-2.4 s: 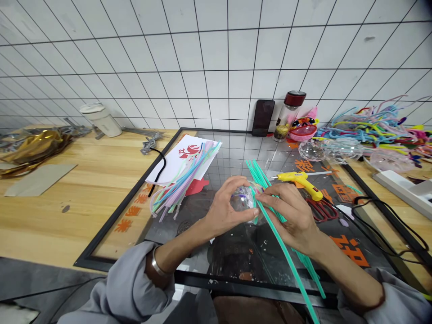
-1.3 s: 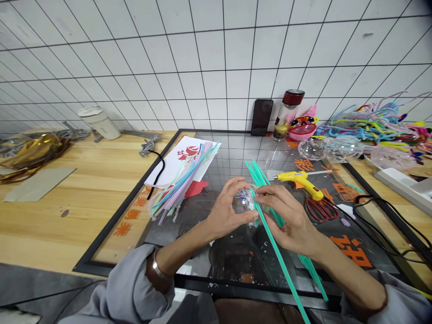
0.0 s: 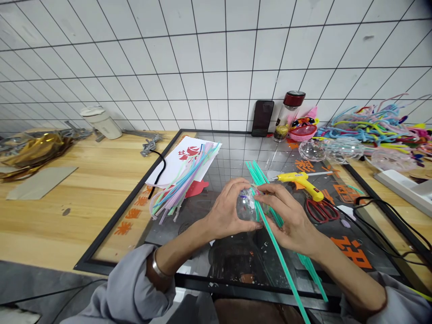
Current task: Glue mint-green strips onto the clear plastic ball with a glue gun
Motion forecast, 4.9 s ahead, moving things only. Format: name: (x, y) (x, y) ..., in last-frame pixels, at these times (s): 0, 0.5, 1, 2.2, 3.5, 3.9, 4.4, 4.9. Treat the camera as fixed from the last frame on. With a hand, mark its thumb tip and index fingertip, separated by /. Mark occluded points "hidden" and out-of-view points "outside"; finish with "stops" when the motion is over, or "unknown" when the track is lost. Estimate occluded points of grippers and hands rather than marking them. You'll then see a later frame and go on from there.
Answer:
mint-green pipe cleaner strip: (275, 247) (276, 246) (276, 246) (300, 235) (311, 231) (313, 220) (310, 222) (312, 229)
yellow glue gun: (300, 181) (300, 181) (300, 181) (300, 181) (300, 178) (305, 167) (294, 173) (291, 175)
left hand: (260, 227)/(253, 189) (261, 226)/(250, 182) (262, 227)/(255, 188) (258, 223)/(253, 187) (259, 218)/(247, 184) (259, 217)/(246, 184) (260, 217)/(247, 185) (263, 224)/(249, 187)
right hand: (268, 214)/(254, 201) (267, 213)/(255, 201) (268, 214)/(255, 200) (264, 212)/(253, 191) (293, 182)/(304, 186) (301, 174)/(310, 170) (293, 183)/(301, 177) (289, 184)/(299, 179)

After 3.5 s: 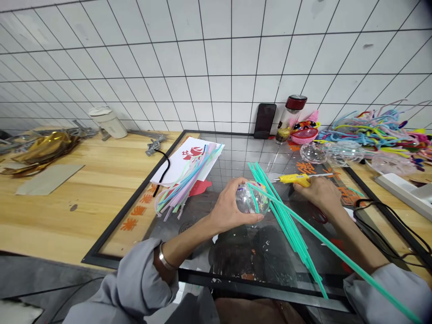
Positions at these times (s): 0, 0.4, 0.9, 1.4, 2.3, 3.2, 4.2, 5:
mint-green pipe cleaner strip: (312, 230) (313, 220) (311, 221) (312, 228) (313, 217) (311, 221) (311, 216) (312, 220)
yellow glue gun: (300, 180) (306, 169) (295, 174) stops
left hand: (261, 217)/(249, 184) (261, 216)/(248, 184) (262, 217)/(249, 185) (265, 223)/(251, 187) stops
right hand: (294, 183)/(305, 188) (302, 175)/(310, 172) (294, 184)/(302, 178) (291, 185)/(300, 180) (290, 186)/(300, 180) (290, 186)/(303, 182) stops

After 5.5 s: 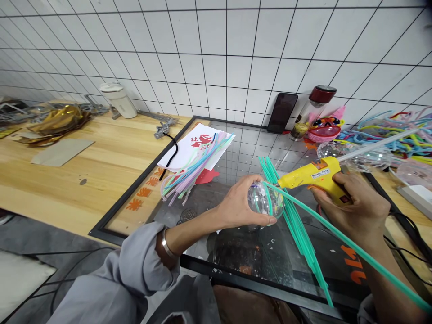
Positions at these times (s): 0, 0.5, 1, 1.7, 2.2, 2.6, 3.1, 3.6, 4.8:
mint-green pipe cleaner strip: (328, 224) (327, 226) (326, 227) (327, 228) (317, 239) (317, 236) (329, 237) (324, 240) (298, 248)
yellow glue gun: (317, 175) (317, 174) (317, 175) (321, 172) (313, 180) (325, 179) stops
right hand: (310, 188)/(323, 182) (311, 188)/(323, 183) (310, 189)/(325, 181) (313, 181)/(318, 184) (308, 184)/(316, 189) (295, 189)/(298, 172) (288, 202)/(280, 199) (281, 207)/(274, 206) (276, 221)/(269, 216)

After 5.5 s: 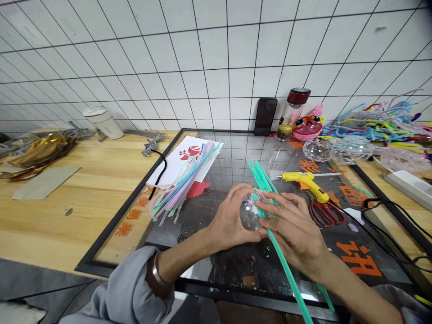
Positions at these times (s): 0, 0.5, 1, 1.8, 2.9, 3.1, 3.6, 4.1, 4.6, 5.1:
mint-green pipe cleaner strip: (281, 257) (279, 256) (278, 256) (277, 257) (277, 256) (278, 256) (279, 255) (284, 243) (299, 237) (318, 239)
left hand: (262, 231)/(258, 195) (264, 232)/(254, 191) (263, 234)/(256, 196) (264, 238)/(256, 198) (265, 240)/(256, 193) (266, 245)/(256, 189) (264, 235)/(264, 200) (262, 233)/(259, 193) (264, 228)/(252, 189) (266, 231)/(259, 192)
right hand: (265, 226)/(261, 226) (264, 227)/(261, 226) (267, 228)/(261, 227) (265, 230)/(259, 229) (268, 229)/(260, 228) (266, 229)/(260, 226) (266, 226)/(260, 223) (268, 220)/(263, 210) (279, 206)/(273, 197) (273, 207)/(267, 199)

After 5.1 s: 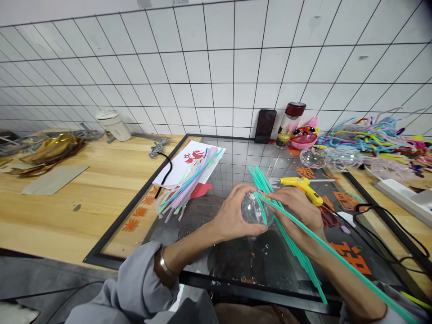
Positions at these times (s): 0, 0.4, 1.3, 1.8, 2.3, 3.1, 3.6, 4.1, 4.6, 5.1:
mint-green pipe cleaner strip: (312, 235) (307, 242) (308, 244) (296, 246) (284, 247) (291, 246) (310, 166) (315, 182) (245, 160) (268, 133)
yellow glue gun: (300, 184) (300, 184) (300, 184) (300, 184) (300, 184) (300, 184) (300, 184) (303, 179) (307, 173) (301, 179)
left hand: (265, 230)/(258, 193) (266, 232)/(258, 194) (265, 235)/(259, 195) (266, 234)/(259, 195) (266, 234)/(259, 195) (266, 235)/(259, 193) (259, 216)/(250, 188) (259, 213)/(251, 188) (258, 217)/(251, 188) (261, 223)/(257, 192)
right hand: (271, 207)/(267, 198) (271, 209)/(265, 213) (268, 212)/(264, 213) (268, 215)/(264, 214) (268, 215)/(263, 212) (266, 212)/(264, 210) (285, 188)/(288, 181) unknown

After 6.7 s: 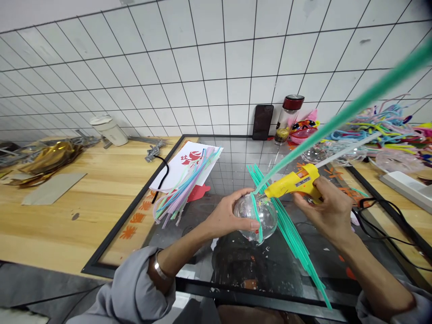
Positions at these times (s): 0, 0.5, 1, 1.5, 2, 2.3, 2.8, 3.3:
mint-green pipe cleaner strip: (312, 141) (316, 154) (312, 148) (311, 144) (310, 143) (315, 154) (316, 164) (316, 163)

